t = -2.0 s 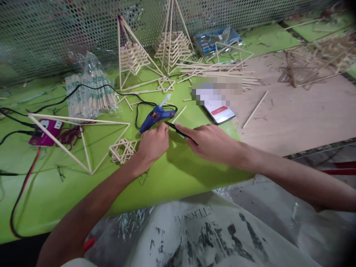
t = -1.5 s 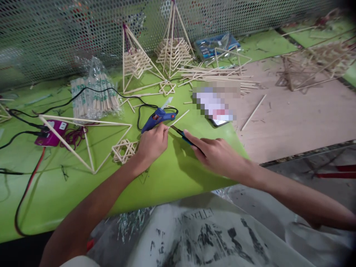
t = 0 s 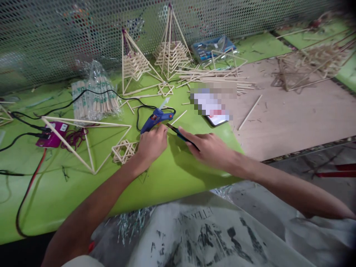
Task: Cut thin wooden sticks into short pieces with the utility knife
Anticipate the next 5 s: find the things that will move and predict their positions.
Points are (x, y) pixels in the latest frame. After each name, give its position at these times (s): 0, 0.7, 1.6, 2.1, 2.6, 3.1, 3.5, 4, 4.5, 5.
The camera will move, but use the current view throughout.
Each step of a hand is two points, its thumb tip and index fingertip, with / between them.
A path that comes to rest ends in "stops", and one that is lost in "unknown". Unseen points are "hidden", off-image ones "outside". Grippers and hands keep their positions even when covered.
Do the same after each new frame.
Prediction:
right hand: (191, 144)/(180, 128) (198, 151)/(187, 135) (195, 149)/(184, 133) (195, 149)/(185, 133) (194, 149)/(185, 133) (194, 149)/(181, 132) (189, 141)/(178, 127) (195, 148)/(183, 132) (198, 150)/(184, 133) (196, 149)/(186, 133)

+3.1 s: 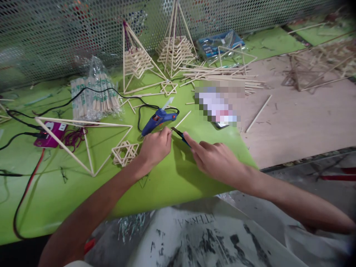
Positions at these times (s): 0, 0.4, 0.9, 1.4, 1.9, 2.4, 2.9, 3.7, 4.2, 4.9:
blue utility knife: (186, 140) (185, 139) (188, 140) (188, 141) (191, 142) (186, 138) (193, 144) (189, 138) (225, 127) (182, 133)
right hand: (199, 152)/(184, 134) (194, 144)/(181, 129) (200, 151)/(187, 134) (202, 153)/(188, 135) (200, 152)/(190, 135) (196, 147)/(184, 132) (201, 152)/(190, 135) (193, 146)/(184, 130) (228, 136)/(227, 120) (182, 141)/(179, 128)

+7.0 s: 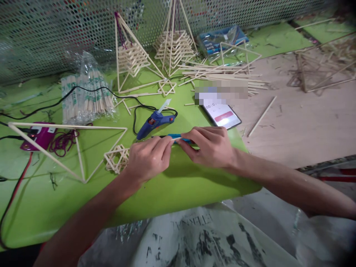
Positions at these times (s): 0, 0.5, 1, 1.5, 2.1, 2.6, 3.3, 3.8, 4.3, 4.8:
blue utility knife: (181, 139) (181, 139) (181, 139) (181, 139) (195, 139) (191, 144) (188, 146) stops
thin wooden stick: (175, 139) (174, 139) (174, 138) (174, 131) (169, 129) (170, 132) (170, 131) (170, 131) (173, 131) (174, 130)
left hand: (169, 145)/(171, 140) (169, 144)/(171, 140) (169, 143)/(170, 140) (161, 143)/(165, 135) (159, 142)/(162, 136) (163, 142)/(163, 140) (163, 140)/(162, 141) (165, 140)/(163, 141) (168, 138)/(166, 138) (169, 138)/(168, 139)
right hand: (183, 141)/(186, 141) (180, 141)/(185, 139) (181, 140)/(185, 139) (185, 148)/(181, 148) (197, 146)/(190, 135) (195, 151)/(182, 137) (194, 151)/(181, 139) (196, 152)/(179, 136) (197, 153)/(181, 137) (199, 153)/(182, 135)

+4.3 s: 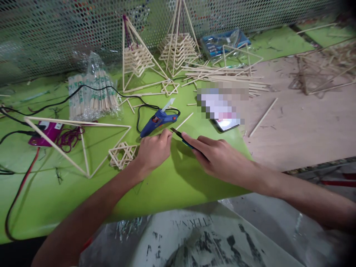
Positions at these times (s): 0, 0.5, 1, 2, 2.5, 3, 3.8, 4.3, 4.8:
blue utility knife: (189, 144) (189, 143) (189, 142) (183, 142) (189, 144) (185, 142) (189, 143) (182, 139) (187, 142)
right hand: (199, 151)/(183, 135) (200, 151)/(184, 134) (202, 152)/(185, 134) (192, 148)/(178, 132) (198, 150)/(182, 132) (196, 151)/(179, 132) (199, 153)/(183, 134) (192, 148)/(176, 129) (200, 154)/(183, 134)

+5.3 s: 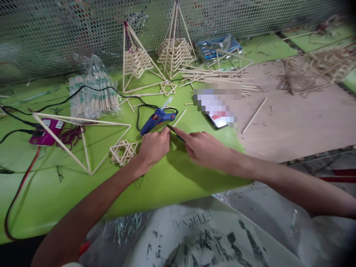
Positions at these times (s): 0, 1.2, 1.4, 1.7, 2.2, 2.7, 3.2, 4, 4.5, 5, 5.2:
thin wooden stick: (173, 126) (175, 133) (176, 135) (177, 138) (178, 138) (177, 136) (177, 135) (178, 138) (175, 149) (169, 135) (171, 136)
short wooden stick piece: hidden hidden hidden hidden hidden hidden hidden hidden hidden (195, 125) (188, 121)
left hand: (169, 133)/(168, 134) (171, 137)/(169, 134) (171, 140)/(169, 138) (173, 143)/(168, 142) (173, 142)/(170, 142) (173, 140)/(168, 145) (174, 138)/(169, 143) (173, 143)/(172, 141) (172, 149)/(171, 148) (166, 140)/(170, 137) (168, 141)/(172, 137)
right hand: (191, 146)/(175, 127) (190, 135)/(181, 132) (187, 136)/(184, 135) (183, 140)/(186, 141) (183, 140)/(187, 138) (183, 138)/(187, 138) (183, 136)/(185, 136) (186, 138)/(185, 138) (188, 145)/(184, 144) (195, 123)/(183, 114) (192, 121)/(183, 117)

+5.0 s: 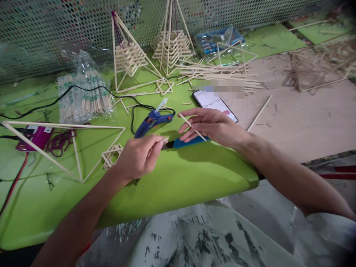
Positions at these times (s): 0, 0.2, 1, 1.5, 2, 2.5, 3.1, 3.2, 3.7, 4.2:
blue utility knife: (187, 142) (187, 142) (189, 129) (193, 145) (193, 131) (195, 130) (194, 131) (194, 132) (218, 104) (205, 122)
thin wooden stick: (164, 140) (167, 141) (165, 141) (170, 137) (179, 131) (177, 132) (177, 133) (177, 133) (189, 144) (175, 134)
short wooden stick piece: (193, 128) (186, 123) (182, 114) stops
left hand: (161, 146)/(166, 141) (164, 146)/(168, 141) (162, 146)/(167, 145) (170, 141)/(173, 142) (181, 136)/(185, 136) (179, 136)/(180, 143) (179, 138)/(180, 138) (178, 138)/(181, 138) (185, 147)/(189, 149) (178, 137)/(183, 141)
right hand: (192, 127)/(180, 116) (189, 124)/(180, 120) (188, 138)/(186, 125) (185, 138)/(192, 142) (197, 131)/(192, 130) (199, 130)/(192, 128) (198, 131)/(191, 129) (199, 131)/(192, 130) (213, 109)/(211, 111) (204, 122)/(197, 120)

